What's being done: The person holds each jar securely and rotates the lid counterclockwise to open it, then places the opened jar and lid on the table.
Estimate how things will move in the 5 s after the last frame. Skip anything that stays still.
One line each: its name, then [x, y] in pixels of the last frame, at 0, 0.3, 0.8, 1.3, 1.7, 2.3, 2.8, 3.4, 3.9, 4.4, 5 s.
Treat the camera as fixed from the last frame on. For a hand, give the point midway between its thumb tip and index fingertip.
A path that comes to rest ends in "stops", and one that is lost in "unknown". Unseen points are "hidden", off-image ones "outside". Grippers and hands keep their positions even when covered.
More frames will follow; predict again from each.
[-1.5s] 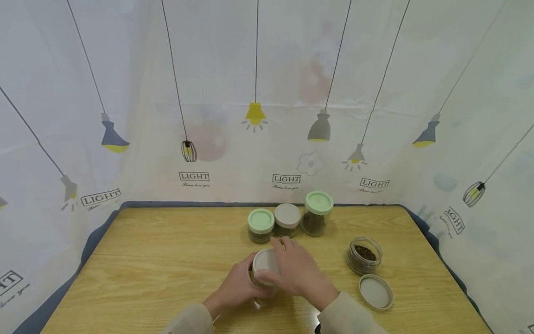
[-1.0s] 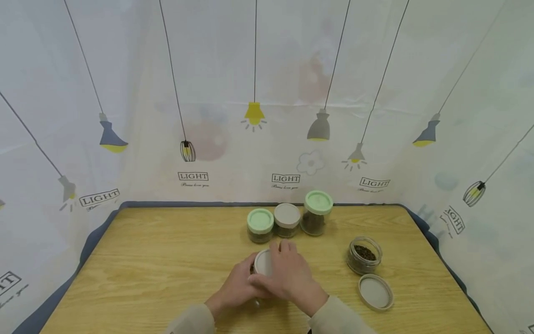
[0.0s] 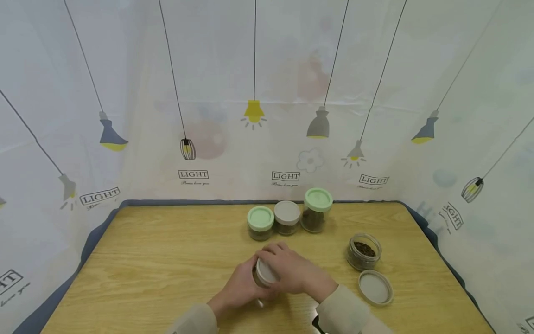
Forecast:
right hand: [263, 266] [259, 255] [261, 254] [264, 262] [265, 269] [264, 253] [264, 260] [262, 254] [261, 249] [261, 252] [262, 264]

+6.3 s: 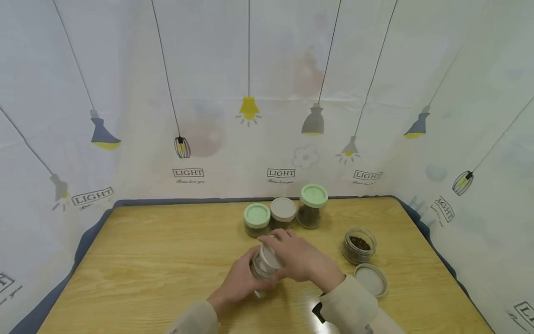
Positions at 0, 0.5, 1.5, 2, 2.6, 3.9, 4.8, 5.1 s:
clear jar of white granules: [264, 269] [264, 265] [291, 258] [305, 252] [320, 249] [321, 244] [327, 246] [329, 246]
gray screw lid: [272, 255] [288, 255] [328, 266] [334, 271] [342, 276] [340, 283] stops
left hand: [272, 258] [270, 256] [293, 250] [306, 246] [318, 244] [319, 241] [323, 243] [326, 243]
right hand: [267, 253] [281, 251] [317, 260] [326, 265] [335, 268] [335, 277] [344, 269] [349, 257]

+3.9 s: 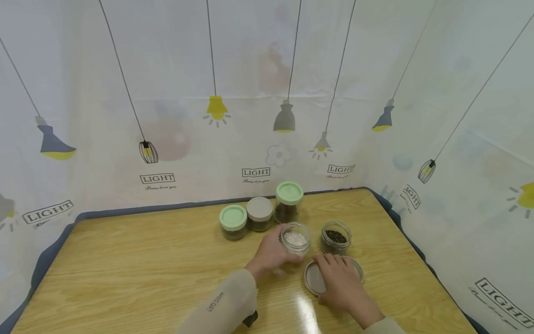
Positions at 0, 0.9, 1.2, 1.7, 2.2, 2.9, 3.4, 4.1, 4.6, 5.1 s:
clear jar of white granules: [295, 242] [300, 244] [303, 243] [308, 245] [308, 247] [303, 245] stops
left hand: [296, 238] [300, 240] [303, 239] [308, 240] [301, 239] [264, 251] [233, 254] [222, 235] [231, 223] [235, 220]
right hand: [313, 272] [321, 264] [326, 252] [324, 250] [319, 249] [290, 246] [271, 251] [262, 255] stops

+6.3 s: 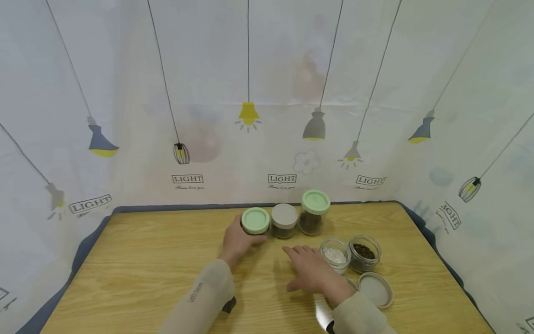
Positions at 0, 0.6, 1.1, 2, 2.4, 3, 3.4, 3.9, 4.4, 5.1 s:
short clear jar of dark spice: [255, 232] [253, 242] [253, 259] [257, 278] [255, 279] [255, 280] stops
mint green screw lid: [255, 220] [253, 229] [254, 247] [262, 268] [263, 269] [263, 270] [262, 271] [263, 270] [265, 271] [265, 275]
left hand: [257, 223] [256, 230] [258, 246] [265, 265] [266, 267] [268, 269] stops
right hand: [284, 262] [283, 264] [283, 263] [265, 259] [258, 259] [260, 265] stops

